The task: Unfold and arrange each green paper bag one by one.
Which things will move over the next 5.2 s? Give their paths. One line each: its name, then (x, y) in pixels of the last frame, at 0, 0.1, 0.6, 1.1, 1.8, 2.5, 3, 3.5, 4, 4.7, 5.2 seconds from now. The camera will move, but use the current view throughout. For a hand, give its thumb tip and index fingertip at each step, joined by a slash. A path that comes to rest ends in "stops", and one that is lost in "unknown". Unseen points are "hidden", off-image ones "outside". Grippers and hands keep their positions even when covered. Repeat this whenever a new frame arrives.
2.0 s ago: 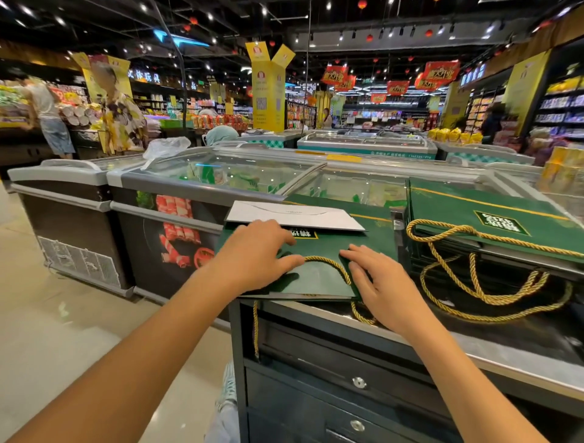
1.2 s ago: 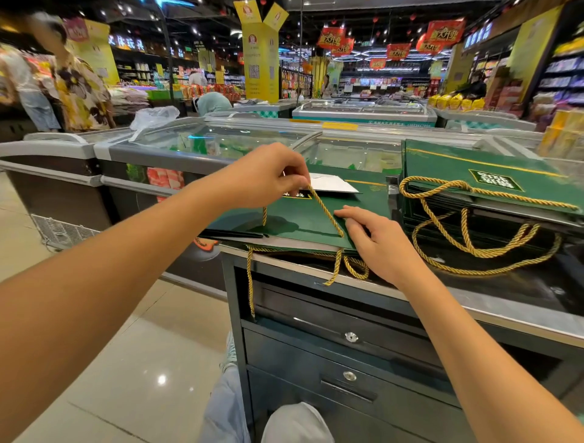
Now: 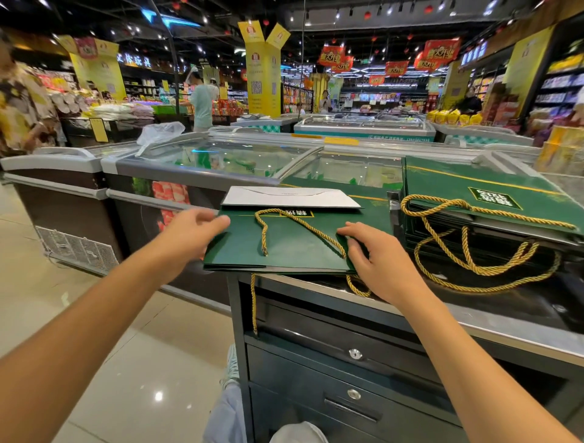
green paper bag with gold rope handles: (287, 230) (286, 231) (279, 196) (322, 127) (369, 123) (504, 166) (503, 185) (479, 205) (477, 208) (490, 193) (490, 193)
green paper bag with gold rope handles: (370, 208) (370, 208) (370, 208) (370, 208) (370, 208) (370, 208) (370, 208) (370, 208) (370, 208) (370, 208) (321, 193)
left hand: (228, 219)/(226, 220) (226, 230)/(231, 229) (226, 179)/(235, 182) (265, 201)/(264, 196) (297, 179)/(289, 145) (438, 168)/(412, 148) (449, 155)/(422, 148) (470, 211)/(460, 189) (466, 213)/(458, 189) (285, 204)/(284, 200) (261, 213)/(267, 207)
right hand: (352, 242)/(339, 232) (355, 240)/(342, 229) (260, 228)/(254, 177) (374, 74)/(363, 52) (479, 116)/(482, 104) outside outside (487, 214)/(497, 193) (481, 219)/(493, 196) (356, 192)/(353, 195) (348, 217)/(349, 230)

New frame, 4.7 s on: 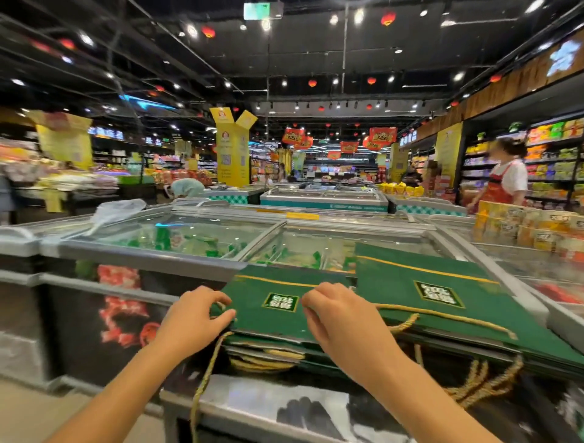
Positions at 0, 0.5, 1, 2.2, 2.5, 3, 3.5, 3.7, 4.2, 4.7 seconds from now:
green paper bag with gold rope handles: (281, 301) (262, 310) (235, 340) (257, 344) (260, 346) (260, 346) (259, 350) stops
left hand: (230, 313)/(230, 306) (202, 326)/(210, 317) (164, 376)/(175, 360) (279, 355)/(283, 360) (290, 355)/(298, 360) (276, 354)/(296, 357) (285, 353)/(309, 336) (273, 368)/(293, 320) (290, 391)/(289, 381) (304, 379)/(302, 380)
right hand: (301, 308)/(299, 308) (297, 330)/(299, 341) (291, 385)/(301, 366) (304, 388)/(303, 369) (306, 385)/(303, 372) (309, 375)/(303, 369) (313, 369)/(304, 359) (314, 369)/(296, 353) (315, 367)/(298, 357) (313, 369)/(297, 361)

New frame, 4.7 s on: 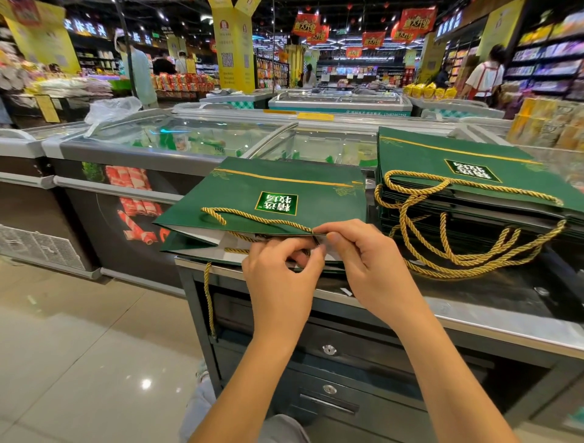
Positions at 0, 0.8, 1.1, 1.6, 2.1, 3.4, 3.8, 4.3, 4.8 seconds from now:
green paper bag with gold rope handles: (276, 201) (274, 203) (274, 202) (272, 202) (269, 203) (262, 205) (269, 203) (269, 203) (281, 95)
left hand: (326, 240)/(322, 244) (297, 279)/(299, 277) (209, 245)/(198, 253) (215, 223)/(213, 267) (210, 233)/(205, 276) (204, 234)/(218, 255) (209, 229)/(208, 273) (203, 226)/(227, 253) (228, 239)/(231, 239)
right hand: (334, 236)/(317, 229) (333, 239)/(321, 235) (331, 241)/(319, 238) (328, 244)/(322, 245) (273, 228)/(278, 206) (279, 100)/(278, 109) (266, 180)/(268, 155) (246, 239)/(239, 210) (321, 105)/(305, 80)

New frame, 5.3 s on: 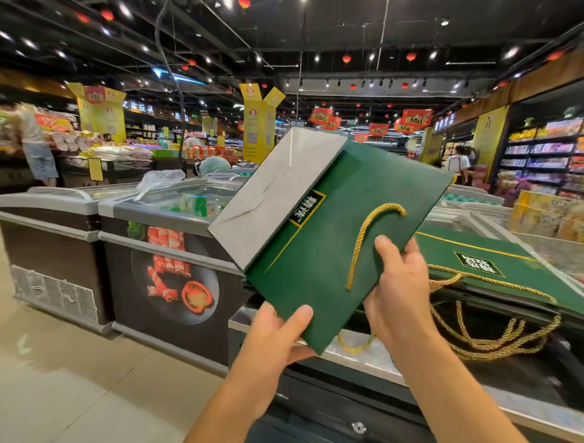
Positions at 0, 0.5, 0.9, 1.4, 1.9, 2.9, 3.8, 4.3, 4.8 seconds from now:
green paper bag with gold rope handles: (328, 233) (297, 287) (290, 291) (293, 287) (300, 291) (290, 290) (292, 267) (319, 209) (303, 228)
left hand: (302, 310)/(300, 294) (237, 305)/(246, 294) (225, 300)/(235, 292) (310, 298)/(304, 281) (313, 287)/(313, 289) (292, 233)/(288, 223) (240, 254)/(246, 251) (273, 274)/(270, 276) (247, 277)/(247, 253)
right hand: (373, 239)/(374, 225) (361, 299)/(354, 308) (349, 302)/(339, 287) (347, 302)/(337, 285) (349, 303)/(337, 288) (348, 304)/(336, 288) (267, 302)/(270, 256) (364, 174)/(355, 168) (380, 216)/(386, 209)

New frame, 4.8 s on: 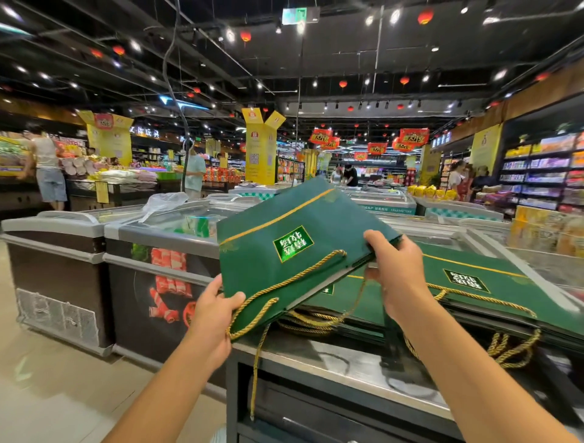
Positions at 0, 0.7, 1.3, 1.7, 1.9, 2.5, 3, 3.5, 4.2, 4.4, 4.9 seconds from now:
green paper bag with gold rope handles: (297, 248) (422, 236) (466, 273) (466, 273) (459, 272) (454, 290) (461, 275) stops
green paper bag with gold rope handles: (338, 292) (338, 292) (338, 292) (338, 292) (338, 292) (338, 292) (338, 292) (338, 292) (315, 293) stops
left hand: (244, 296)/(244, 273) (370, 240)/(355, 223) (424, 276)/(396, 253) (444, 244)/(431, 223) (450, 264)/(439, 242) (441, 292)/(434, 272) (414, 263)/(414, 263) (278, 286)/(281, 279) (258, 325)/(262, 301) (269, 337)/(273, 308) (325, 313)/(322, 310)
right hand: (366, 237)/(371, 230) (514, 251)/(511, 244) (557, 309)/(552, 303) (512, 266)/(509, 257) (469, 268)/(474, 256) (455, 296)/(459, 278) (455, 271)/(457, 268) (332, 290)/(329, 284) (340, 333)/(341, 317) (341, 337)/(341, 319) (337, 344)/(332, 340)

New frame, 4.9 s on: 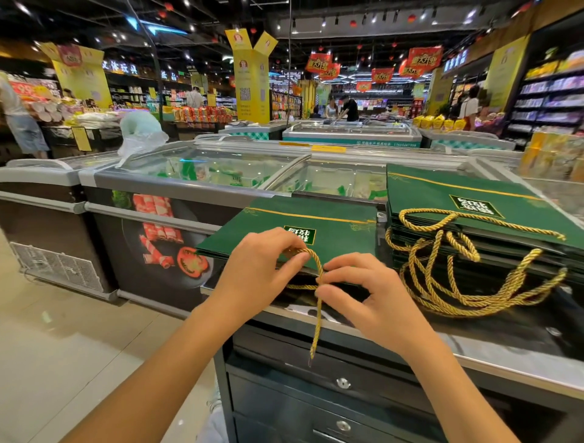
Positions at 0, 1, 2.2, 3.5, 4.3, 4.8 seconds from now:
left hand: (308, 254)/(305, 251) (290, 250)/(307, 249) (319, 296)/(310, 286) (316, 275)/(305, 271) (330, 291)/(325, 298) (291, 285)/(282, 289)
right hand: (320, 289)/(317, 284) (358, 251)/(336, 257) (339, 275)/(342, 275) (338, 285)/(330, 278) (340, 275)/(335, 272) (337, 282)/(332, 274)

